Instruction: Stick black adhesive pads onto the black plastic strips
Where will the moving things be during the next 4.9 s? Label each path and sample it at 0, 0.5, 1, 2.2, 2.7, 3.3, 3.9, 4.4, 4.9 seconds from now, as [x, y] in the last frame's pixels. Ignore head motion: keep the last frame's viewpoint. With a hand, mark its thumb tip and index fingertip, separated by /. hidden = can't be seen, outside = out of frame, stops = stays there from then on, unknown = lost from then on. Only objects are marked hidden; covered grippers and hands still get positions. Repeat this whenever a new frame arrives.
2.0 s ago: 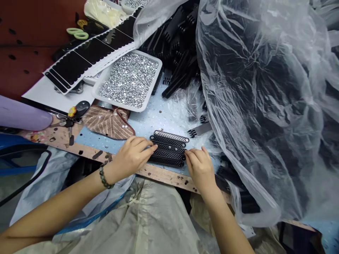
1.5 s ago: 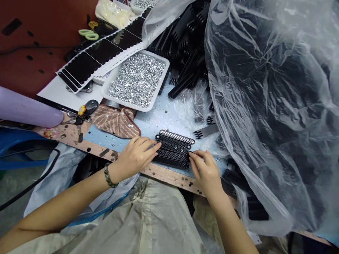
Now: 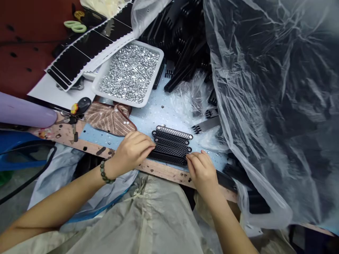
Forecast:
left hand: [153, 147]/[155, 147] [147, 152]/[153, 148] [149, 150]/[153, 150] [154, 147]/[149, 151] [145, 154]/[152, 153] [145, 157]/[154, 147] [206, 174]/[202, 174] [178, 168]/[180, 167] [158, 159]/[162, 156]
right hand: [190, 160]/[185, 157] [189, 165]/[184, 156] [189, 164]/[185, 158] [188, 162]/[184, 156] [187, 163]/[184, 156] [196, 162]/[191, 155] [214, 155]/[209, 155] [201, 165]/[199, 163] [183, 166]/[180, 163]

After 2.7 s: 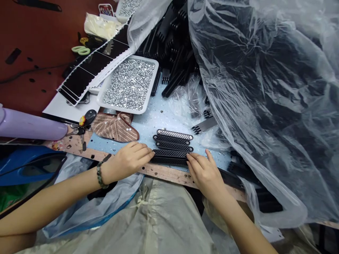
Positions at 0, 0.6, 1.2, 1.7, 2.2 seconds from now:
left hand: [148, 157]/[154, 156] [148, 160]/[156, 150] [209, 173]/[205, 174] [180, 168]/[183, 167] [160, 161]/[165, 158]
right hand: [190, 163]/[186, 157] [198, 162]/[193, 156] [216, 154]/[212, 154] [203, 164]/[201, 163] [186, 167]/[183, 164]

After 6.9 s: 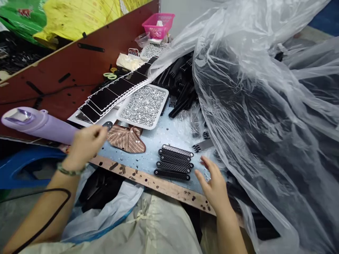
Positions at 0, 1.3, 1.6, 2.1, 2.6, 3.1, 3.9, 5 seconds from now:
white sheet of black adhesive pads: [120, 87] [123, 112] [126, 157] [126, 202] [129, 203] [126, 154] [120, 158] [120, 158]
black adhesive pad: hidden hidden hidden hidden [141, 167] [175, 160] [162, 171] [168, 171]
left hand: [112, 133]/[110, 136] [129, 152]/[135, 141] [103, 152]/[114, 146] [137, 168]/[141, 164] [143, 171]/[143, 176] [128, 135]/[125, 125] [155, 172]/[157, 168] [161, 171]/[161, 170]
right hand: [197, 170]/[201, 158] [149, 137]/[153, 128] [130, 181]/[130, 170] [154, 171]/[147, 162] [147, 172]/[138, 163] [180, 165]/[176, 157] [163, 175]/[159, 171] [176, 176]/[176, 176]

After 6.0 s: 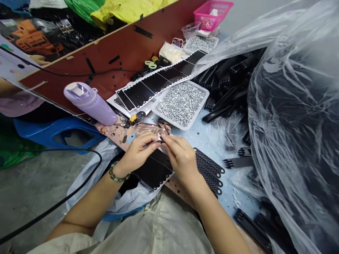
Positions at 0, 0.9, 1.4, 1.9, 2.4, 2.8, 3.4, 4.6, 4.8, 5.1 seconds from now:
white sheet of black adhesive pads: [153, 166] [154, 153] [154, 153] [154, 153] [154, 153] [154, 156] [169, 163] [158, 154] stops
black plastic strip: [210, 184] [199, 171] [198, 171] [202, 174] [203, 176] [201, 178] stops
black plastic strip: [209, 176] [209, 176] [209, 176] [209, 176] [209, 176] [209, 176] hidden [204, 168] [203, 170] [207, 170]
black adhesive pad: [162, 141] [192, 167] [193, 168] [201, 173] [203, 175] stops
black adhesive pad: hidden hidden hidden hidden hidden hidden [191, 153] [199, 166] [201, 169] [206, 169]
left hand: [160, 144]/[161, 145] [184, 167]/[190, 164] [191, 166]/[191, 165] [193, 167]/[195, 167] [189, 166]/[191, 160] [151, 147]/[147, 141] [170, 147]/[170, 148] [198, 165]/[202, 163] stops
right hand: [166, 144]/[159, 136] [196, 173]/[193, 168] [194, 171]/[192, 168] [212, 182]/[209, 183] [210, 180]/[218, 184] [196, 173]/[195, 171] [201, 152]/[198, 148] [201, 169]/[199, 165] [204, 175]/[205, 169] [220, 179]/[218, 177]

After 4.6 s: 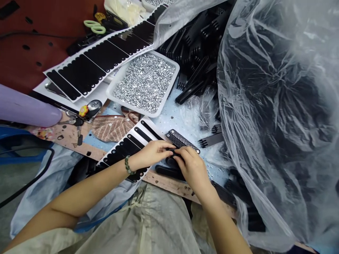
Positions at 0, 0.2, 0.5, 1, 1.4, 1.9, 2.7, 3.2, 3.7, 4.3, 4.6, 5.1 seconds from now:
white sheet of black adhesive pads: [126, 151] [126, 151] [126, 151] [126, 151] [126, 151] [123, 149] [141, 153] [136, 130] stops
black plastic strip: [181, 143] [181, 143] [181, 143] [181, 143] [181, 143] [181, 143] [181, 143] [177, 144] [172, 141] [171, 141] [179, 144] [182, 144]
black adhesive pad: [175, 152] [177, 155] [182, 154] [184, 156] [183, 155] [177, 154] stops
black adhesive pad: hidden hidden hidden hidden hidden hidden [163, 123] [174, 142] [169, 138] [170, 139] [179, 143] [180, 144]
left hand: [173, 153]/[177, 149] [173, 152]/[177, 150] [174, 152]/[177, 151] [174, 153]/[177, 152] [174, 154]/[177, 149] [144, 145]/[146, 146] [142, 132]/[145, 129] [159, 136]/[166, 129] [165, 139]/[172, 134] [167, 139]/[170, 137] [167, 139]/[170, 138] [168, 141]/[174, 140]
right hand: [176, 155]/[174, 153] [179, 161]/[180, 155] [194, 162]/[193, 160] [196, 158]/[195, 161] [191, 157]/[202, 158] [155, 137]/[153, 126] [171, 124]/[165, 122] [179, 144]/[176, 140] [172, 142]/[168, 139] [171, 143]/[167, 139] [187, 147]/[185, 145] [189, 145]/[186, 146]

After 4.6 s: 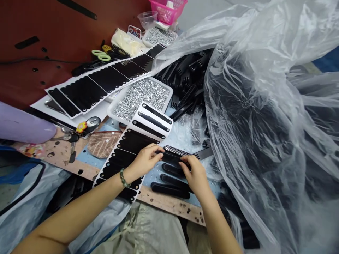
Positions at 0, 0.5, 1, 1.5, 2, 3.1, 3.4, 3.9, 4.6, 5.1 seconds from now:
white sheet of black adhesive pads: [130, 147] [130, 147] [130, 147] [130, 147] [131, 159] [134, 150] stops
black plastic strip: [174, 159] [178, 160] [178, 160] [174, 165] [182, 162] stops
black plastic strip: [179, 152] [179, 152] [179, 152] [179, 152] [179, 152] [174, 147] [173, 147] [177, 151] [179, 151] [181, 153]
black adhesive pad: hidden hidden hidden hidden [142, 135] [169, 145] [170, 145] [177, 150] [179, 150] [181, 152]
left hand: [162, 154]/[166, 154] [164, 157]/[169, 156] [165, 155]/[168, 154] [159, 160]/[160, 159] [131, 141]/[131, 141] [164, 145]/[170, 138] [166, 145]/[170, 141] [170, 147]/[169, 145] [171, 149]/[169, 146] [176, 188]/[182, 157]
right hand: [181, 162]/[180, 160] [183, 160]/[181, 161] [176, 169]/[176, 159] [176, 160]/[173, 150] [145, 150]/[140, 141] [173, 147]/[169, 145] [173, 146]/[169, 144] [186, 151]/[185, 152] [190, 150]/[191, 149] [187, 155]/[181, 150]

